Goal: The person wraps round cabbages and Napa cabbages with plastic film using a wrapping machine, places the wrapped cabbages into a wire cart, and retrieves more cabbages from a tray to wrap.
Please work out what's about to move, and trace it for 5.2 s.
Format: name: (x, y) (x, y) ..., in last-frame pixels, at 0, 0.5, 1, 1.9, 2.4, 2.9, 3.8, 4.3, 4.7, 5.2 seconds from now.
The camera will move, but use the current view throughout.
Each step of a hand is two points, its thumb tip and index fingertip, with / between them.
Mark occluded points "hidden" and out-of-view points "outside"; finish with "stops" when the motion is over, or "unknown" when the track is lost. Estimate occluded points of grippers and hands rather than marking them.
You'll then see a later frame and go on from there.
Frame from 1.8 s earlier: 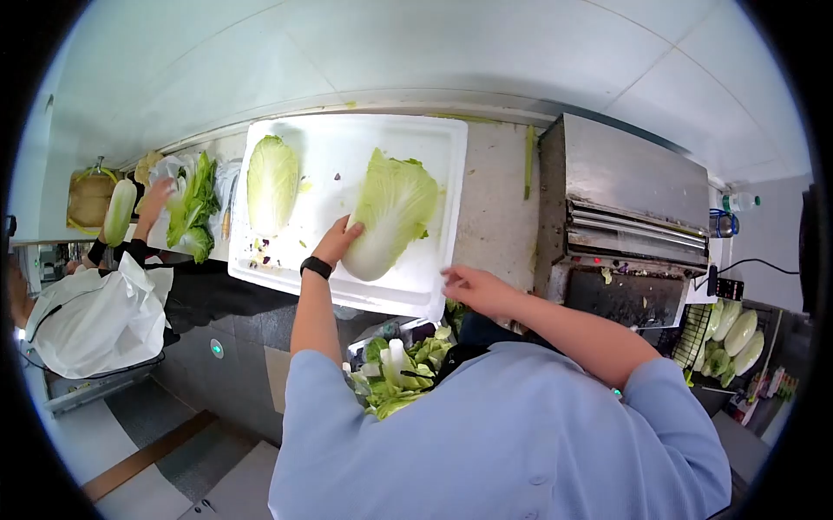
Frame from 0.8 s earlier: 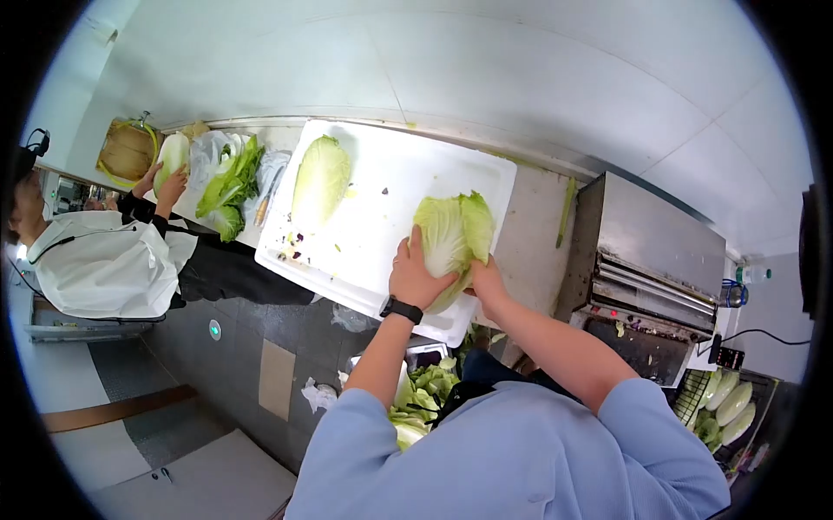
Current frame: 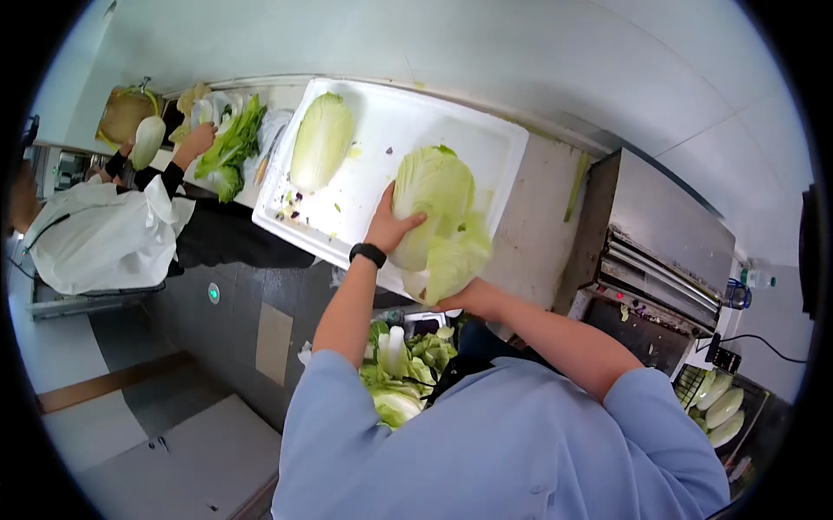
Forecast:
large Napa cabbage: (429, 201) (442, 209) (449, 237) (449, 237) (448, 213) (442, 209) (464, 201) (471, 222) (512, 249) (543, 283)
broad outer cabbage leaf: (457, 260) (528, 304) (454, 401) hidden hidden hidden hidden hidden hidden hidden
left hand: (423, 217)/(395, 183) (440, 218)/(392, 186) (458, 424)/(431, 408) (341, 315)/(326, 298) (424, 234)/(398, 231) (447, 267)/(394, 262) (402, 329)/(392, 302) (377, 395)/(367, 383) (418, 388)/(411, 366) (526, 314)/(495, 265)
right hand: (434, 312)/(424, 279) (496, 351)/(496, 336) (474, 436)/(465, 423) (522, 403)/(515, 385) (503, 320)/(501, 302) (433, 237)/(476, 210) (469, 221)/(470, 208) (519, 245)/(471, 238) (566, 289)/(515, 270) (574, 354)/(532, 273)

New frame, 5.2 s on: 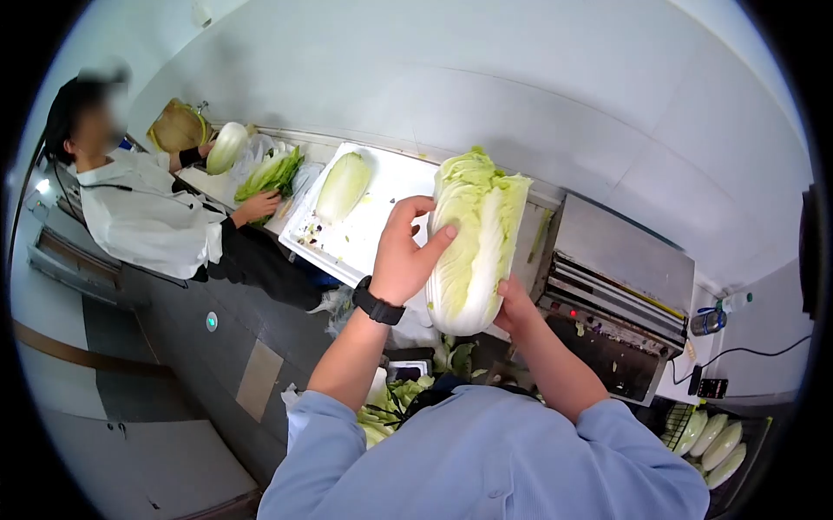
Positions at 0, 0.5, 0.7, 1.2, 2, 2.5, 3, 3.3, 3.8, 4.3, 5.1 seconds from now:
large Napa cabbage: (474, 242) (470, 257) (454, 263) (444, 271) (496, 194) (492, 233) (426, 242) (450, 226) (614, 222) (674, 260) (664, 273)
curled cabbage leaf: hidden hidden hidden (346, 313) (318, 414) hidden hidden hidden hidden hidden hidden
left hand: (450, 231)/(434, 206) (394, 222)/(391, 222) (419, 257)/(396, 235) (350, 304)/(300, 290) (304, 420)/(282, 417) (364, 383)/(357, 369) (392, 267)/(423, 246) (405, 254)/(446, 228) (539, 189)/(562, 187) (653, 227)/(644, 234) (645, 282)/(647, 233)
right hand: (497, 284)/(474, 251) (486, 295)/(483, 268) (488, 295)/(471, 270) (463, 298)/(451, 279) (529, 207)/(494, 184) (507, 246)/(466, 223) (508, 292)/(524, 243) (537, 273)/(487, 285) (667, 278)/(650, 258) (695, 284)/(704, 256) (682, 308)/(694, 267)

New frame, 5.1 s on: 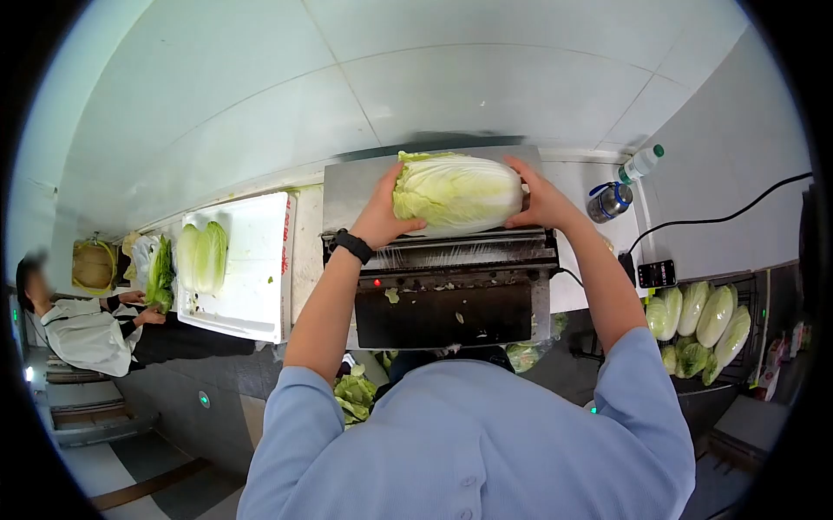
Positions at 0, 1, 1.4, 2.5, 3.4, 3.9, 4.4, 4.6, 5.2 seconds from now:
clear plastic film sheet: (456, 253) (456, 253) (456, 253) (469, 253) (462, 250) (460, 276) (446, 296) (452, 197) (458, 177)
left hand: (423, 222)/(400, 164) (429, 225)/(412, 171) (423, 225)/(406, 175) (379, 269)/(381, 266) (385, 250)/(385, 241) (368, 293)/(367, 288) (303, 326)/(299, 317) (293, 189)/(292, 183) (372, 137)/(367, 140)
right hand: (508, 223)/(505, 163) (517, 216)/(516, 166) (506, 212)/(508, 171) (556, 265)/(553, 257) (541, 243)/(540, 231) (554, 280)/(555, 275) (620, 302)/(624, 302) (621, 182)/(625, 183) (524, 128)/(527, 130)

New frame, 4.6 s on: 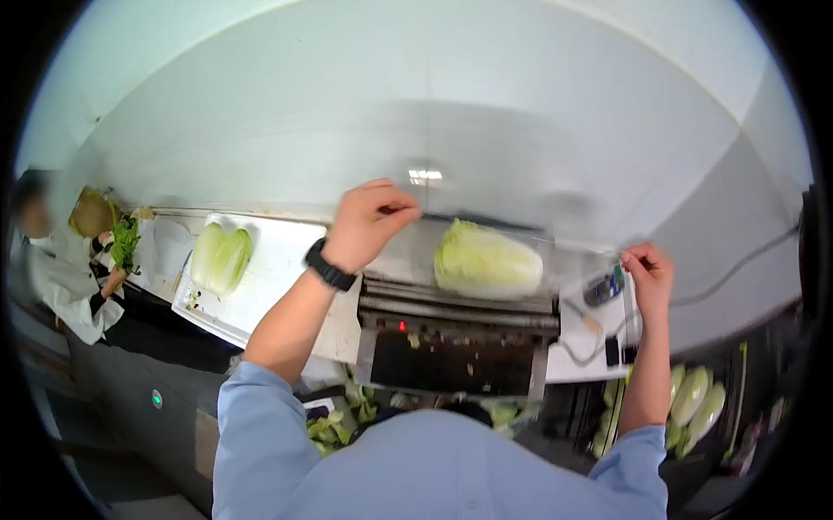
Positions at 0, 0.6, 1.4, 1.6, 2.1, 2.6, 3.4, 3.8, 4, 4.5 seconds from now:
large Napa cabbage: (487, 261) (487, 261) (487, 261) (487, 261) (486, 269) (487, 268) (493, 268) (483, 342) (479, 360) (476, 358)
clear plastic film sheet: (512, 252) (487, 251) (487, 268) (485, 268) (484, 271) (485, 271) (490, 272) (481, 344) (478, 361) (475, 356)
left hand: (414, 212)/(413, 207) (427, 200)/(421, 201) (425, 257)/(418, 262) (396, 264)/(386, 265) (486, 232)/(478, 244) (466, 233)/(464, 235) (463, 283)/(458, 232) (449, 359)/(443, 303) (445, 379)/(442, 323) (445, 375)/(441, 323)
right hand: (624, 256)/(626, 257) (547, 219)/(549, 221) (550, 270)/(556, 274) (572, 282)/(579, 283) (509, 245)/(505, 246) (524, 245)/(522, 249) (526, 294)/(532, 249) (519, 370)/(531, 317) (513, 392)/(526, 337) (509, 394)/(516, 339)

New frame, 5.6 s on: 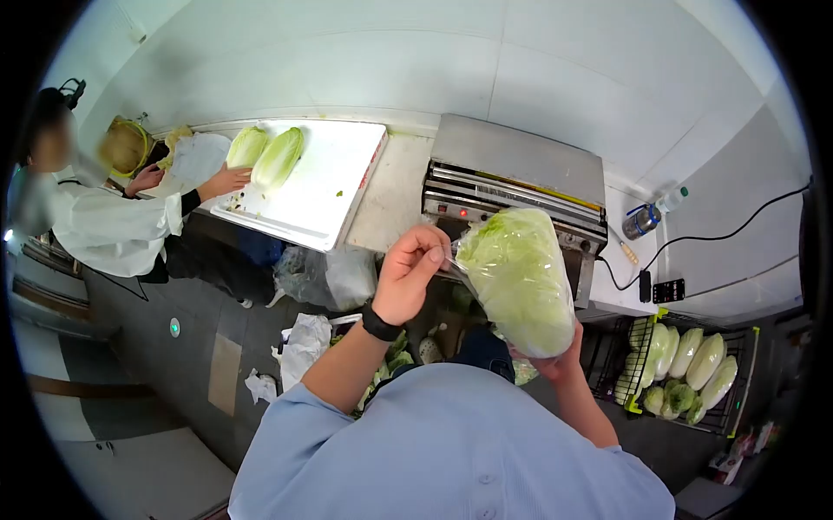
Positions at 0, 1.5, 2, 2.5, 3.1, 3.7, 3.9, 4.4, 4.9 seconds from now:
large Napa cabbage: (519, 281) (548, 382) (506, 355) (526, 349) (540, 365) (540, 337) (543, 333) (533, 317) (588, 327)
clear plastic film sheet: (510, 278) (561, 408) (497, 372) (521, 365) (538, 374) (540, 339) (543, 335) (533, 322) (584, 335)
left hand: (441, 251)/(440, 255) (553, 444)/(551, 439) (447, 382)/(435, 376) (454, 354)/(467, 346) (503, 364)/(503, 357) (505, 354)/(508, 283) (504, 312)/(506, 250) (522, 281)/(526, 263) (526, 334)/(525, 334)
right hand: (572, 310)/(531, 299) (589, 419)/(560, 393) (551, 399)/(524, 368) (566, 381)/(539, 346) (564, 376)/(552, 341) (575, 378)/(539, 344) (570, 380)/(537, 346) (581, 356)/(563, 323) (614, 356)/(599, 319)

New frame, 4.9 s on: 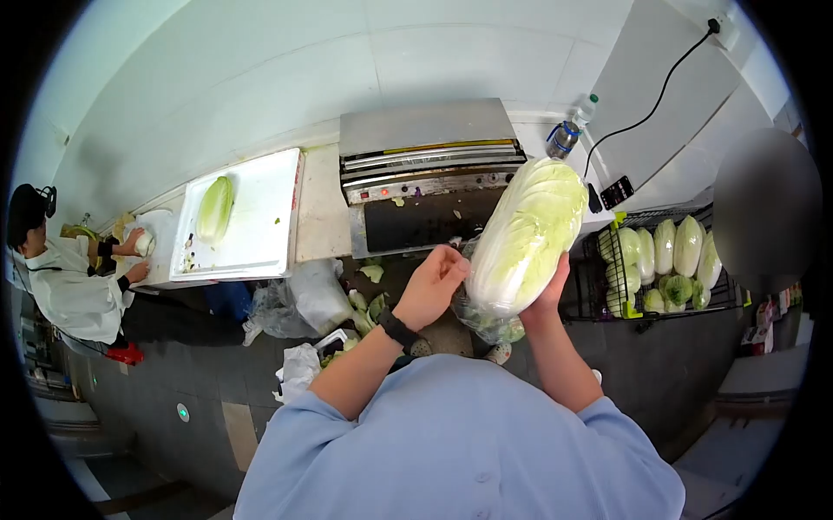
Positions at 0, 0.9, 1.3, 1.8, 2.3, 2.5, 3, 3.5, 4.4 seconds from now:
large Napa cabbage: (527, 237) (538, 219) (529, 197) (529, 176) (556, 192) (578, 208) (627, 239) (686, 271) (680, 262)
clear plastic film sheet: (523, 243) (533, 221) (529, 197) (529, 176) (556, 192) (578, 208) (627, 239) (686, 271) (680, 262)
left hand: (464, 262)/(465, 264) (483, 238)/(479, 192) (481, 244)/(486, 190) (490, 264)/(486, 214) (452, 211)/(487, 202) (495, 207)/(526, 201) (596, 249)/(596, 246) (716, 262)/(701, 235) (684, 270)/(674, 262)
right hand: (565, 252)/(534, 225) (581, 243)/(545, 203) (576, 211)/(534, 180) (578, 196)/(530, 165) (585, 231)/(546, 191) (585, 264)/(586, 224) (637, 279)/(616, 242) (676, 316)/(657, 260) (682, 277)/(686, 258)

